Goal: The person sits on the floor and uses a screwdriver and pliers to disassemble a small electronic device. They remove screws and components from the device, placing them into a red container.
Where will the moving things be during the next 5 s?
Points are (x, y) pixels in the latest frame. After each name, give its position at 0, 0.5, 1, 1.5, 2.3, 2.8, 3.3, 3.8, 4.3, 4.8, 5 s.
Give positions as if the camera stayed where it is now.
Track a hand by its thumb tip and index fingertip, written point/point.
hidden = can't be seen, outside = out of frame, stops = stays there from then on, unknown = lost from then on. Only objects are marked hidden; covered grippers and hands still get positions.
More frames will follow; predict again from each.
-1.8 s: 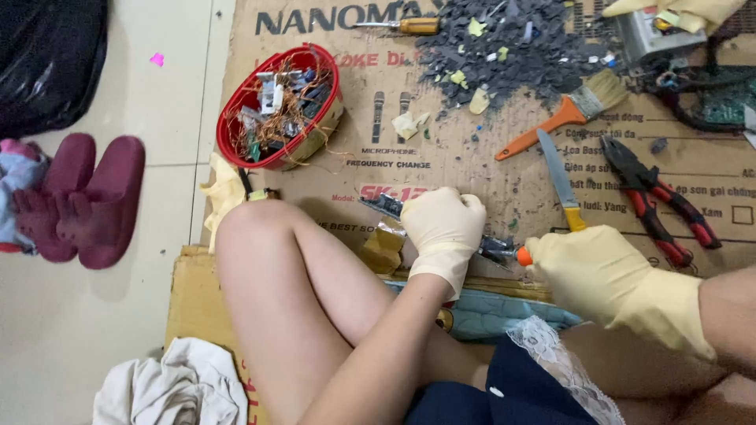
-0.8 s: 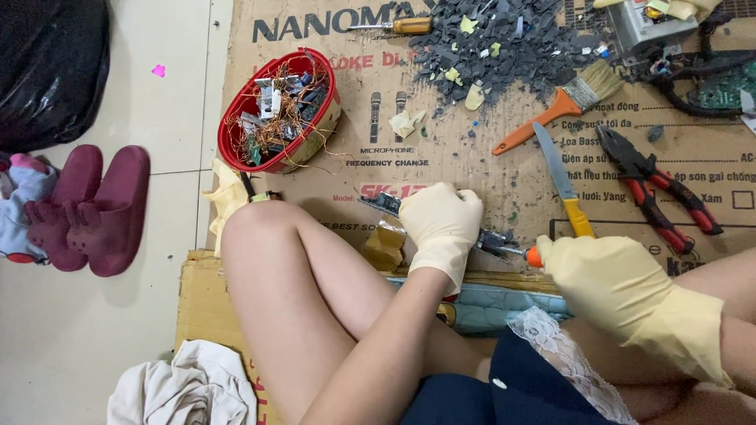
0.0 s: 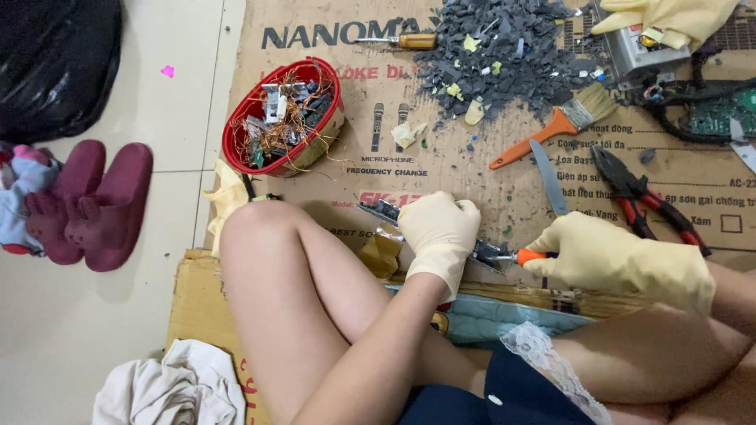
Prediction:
orange and blue screwdriver: (535, 257) (535, 261) (535, 258) (523, 256) (543, 264) (527, 264) (511, 263) (511, 263) (501, 273) (517, 269) (553, 258)
right hand: (537, 270)/(534, 263) (532, 266)/(535, 276) (528, 261)/(537, 276) (520, 260)/(560, 271) (537, 275)/(545, 274) (530, 274)/(549, 273) (505, 263)/(524, 278) (513, 267)/(517, 283) (515, 296)/(525, 306) (513, 289)/(528, 302) (547, 259)/(558, 291)

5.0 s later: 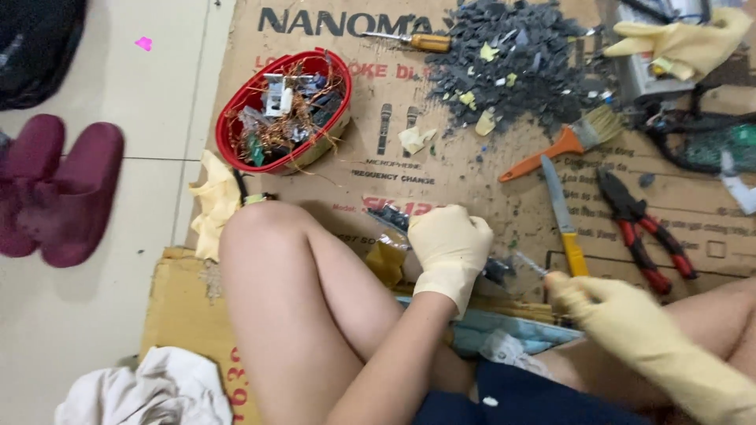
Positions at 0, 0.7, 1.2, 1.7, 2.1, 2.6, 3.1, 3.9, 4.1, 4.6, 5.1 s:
green circuit board with metal heat sink: (439, 242) (444, 248) (443, 252) (441, 255) stops
orange and blue screwdriver: (559, 282) (553, 290) (542, 297) (526, 306) (534, 301) (533, 307) (544, 304) (535, 300) (534, 302) (532, 301) (547, 293)
left hand: (470, 221)/(456, 229) (467, 216)/(455, 231) (469, 226)/(455, 240) stops
right hand: (555, 283)/(560, 313) (551, 301)/(554, 293) (538, 309)/(540, 298) (523, 314)/(520, 317) (533, 310)/(531, 317) (532, 317)/(532, 316) (547, 317)/(547, 302) (533, 313)/(530, 296) (527, 303)/(524, 322) (523, 303)/(522, 325) (539, 296)/(528, 312)

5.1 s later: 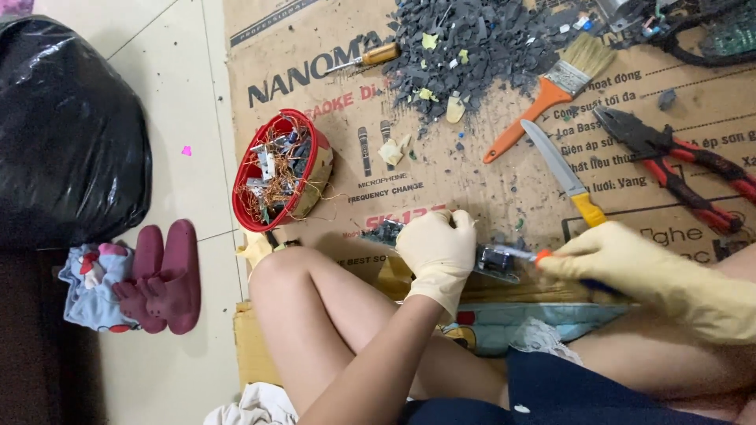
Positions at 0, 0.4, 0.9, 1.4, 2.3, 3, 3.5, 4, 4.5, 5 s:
green circuit board with metal heat sink: (439, 250) (441, 249) (440, 248) (434, 244) (438, 244) (438, 245) (438, 242) (446, 245) (445, 245) (451, 261)
orange and blue screwdriver: (555, 262) (567, 264) (531, 265) (531, 272) (527, 290) (516, 306) (533, 316) (597, 246) (545, 313) (545, 313)
left hand: (456, 215)/(452, 233) (457, 214)/(452, 232) (457, 213)/(450, 233) (453, 211)/(449, 229) (452, 210)/(448, 226) (451, 208)/(448, 222) (454, 208)/(449, 224) (463, 210)/(457, 216) (464, 206)/(455, 213) (469, 227)/(466, 226)
right hand: (543, 269)/(541, 286) (573, 276)/(570, 267) (540, 276)/(553, 274) (541, 288)/(533, 285) (527, 297)/(540, 298) (518, 296)/(507, 324) (541, 290)/(521, 319) (605, 248)/(613, 246) (571, 371)/(565, 356) (534, 354)/(552, 345)

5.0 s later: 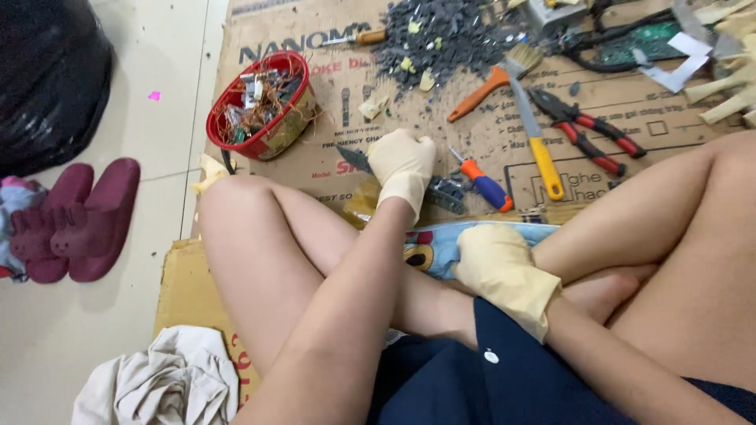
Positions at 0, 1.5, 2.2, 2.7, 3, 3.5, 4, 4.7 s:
green circuit board with metal heat sink: (402, 179) (401, 166) (407, 164) (406, 162) stops
left hand: (420, 139)/(415, 152) (402, 129)/(409, 143) (410, 124)/(414, 141) (409, 123)/(412, 139) (414, 119)/(415, 134) (415, 116)/(414, 135) (414, 122)/(413, 139) (415, 123)/(414, 139)
right hand: (462, 262)/(475, 260) (456, 187)/(459, 188) (456, 186)/(460, 189) (454, 188)/(462, 186) (454, 175)/(466, 186) (461, 175)/(468, 179) (471, 160)/(477, 165) (461, 174)/(468, 182)

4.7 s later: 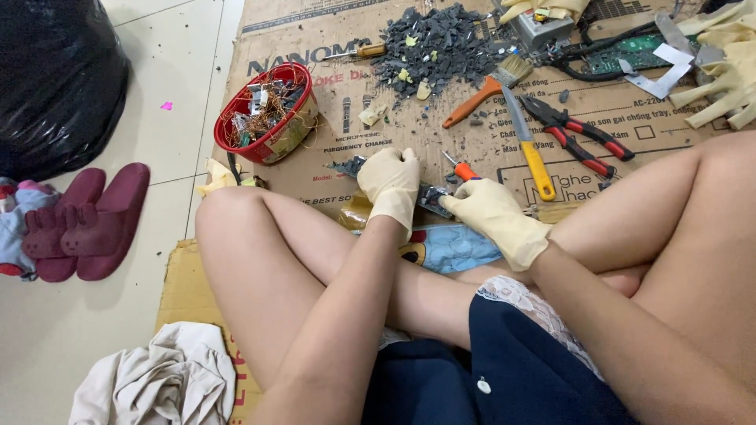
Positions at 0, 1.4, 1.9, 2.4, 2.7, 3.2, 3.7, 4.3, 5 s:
green circuit board with metal heat sink: (391, 185) (409, 151) (420, 153) (419, 151) (421, 149) (401, 160) (401, 166) (387, 170) (397, 163)
red and black pliers: (568, 130) (568, 130) (568, 130) (568, 130) (568, 130) (568, 130) (561, 128) (519, 153) (505, 192)
left hand: (404, 152)/(404, 167) (398, 140)/(401, 139) (407, 142)/(408, 139) (413, 145)/(412, 138) (417, 148)/(415, 141) (395, 146)/(395, 148) (396, 145)/(391, 169) (387, 152)/(384, 175) (407, 146)/(393, 163)
right hand: (447, 201)/(455, 209) (444, 171)/(458, 157) (458, 168)/(476, 165) (464, 163)/(487, 159) (476, 163)/(497, 155) (477, 151)/(480, 159) (553, 156)/(584, 145) (541, 183)/(531, 165) (538, 213)/(541, 172)

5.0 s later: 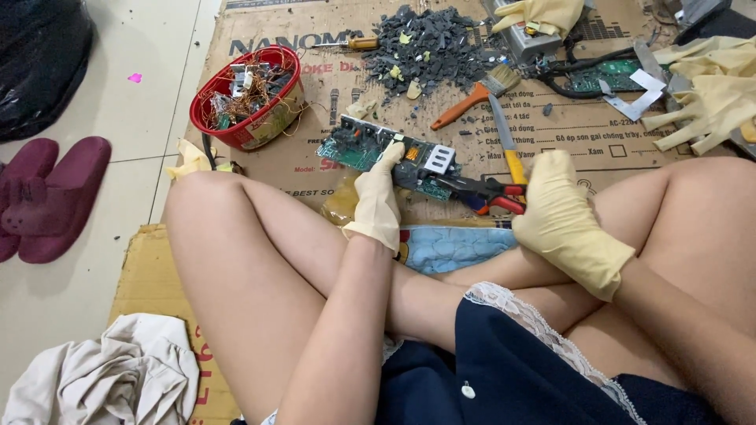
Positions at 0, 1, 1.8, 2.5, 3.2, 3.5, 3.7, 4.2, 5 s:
green circuit board with metal heat sink: (391, 161) (379, 159) (379, 154) (382, 132) (377, 137) (385, 157) stops
red and black pliers: (499, 195) (497, 190) (490, 186) (490, 210) (510, 202) (532, 180) (510, 192) (527, 171) (523, 176)
left hand: (403, 144)/(386, 161) (388, 147)/(369, 165) (392, 139)/(381, 157) (403, 135)/(390, 132) (371, 126)/(371, 125) (389, 138)/(376, 161) (383, 141)/(370, 167) (382, 142)/(372, 170) (381, 144)/(374, 164)
right hand: (526, 218)/(531, 179) (499, 211)/(500, 206) (479, 200)/(498, 200) (475, 209)/(492, 208) (487, 207)/(498, 206) (523, 201)/(520, 194) (504, 207)/(510, 204) (503, 179)/(497, 180) (508, 179)/(506, 199)

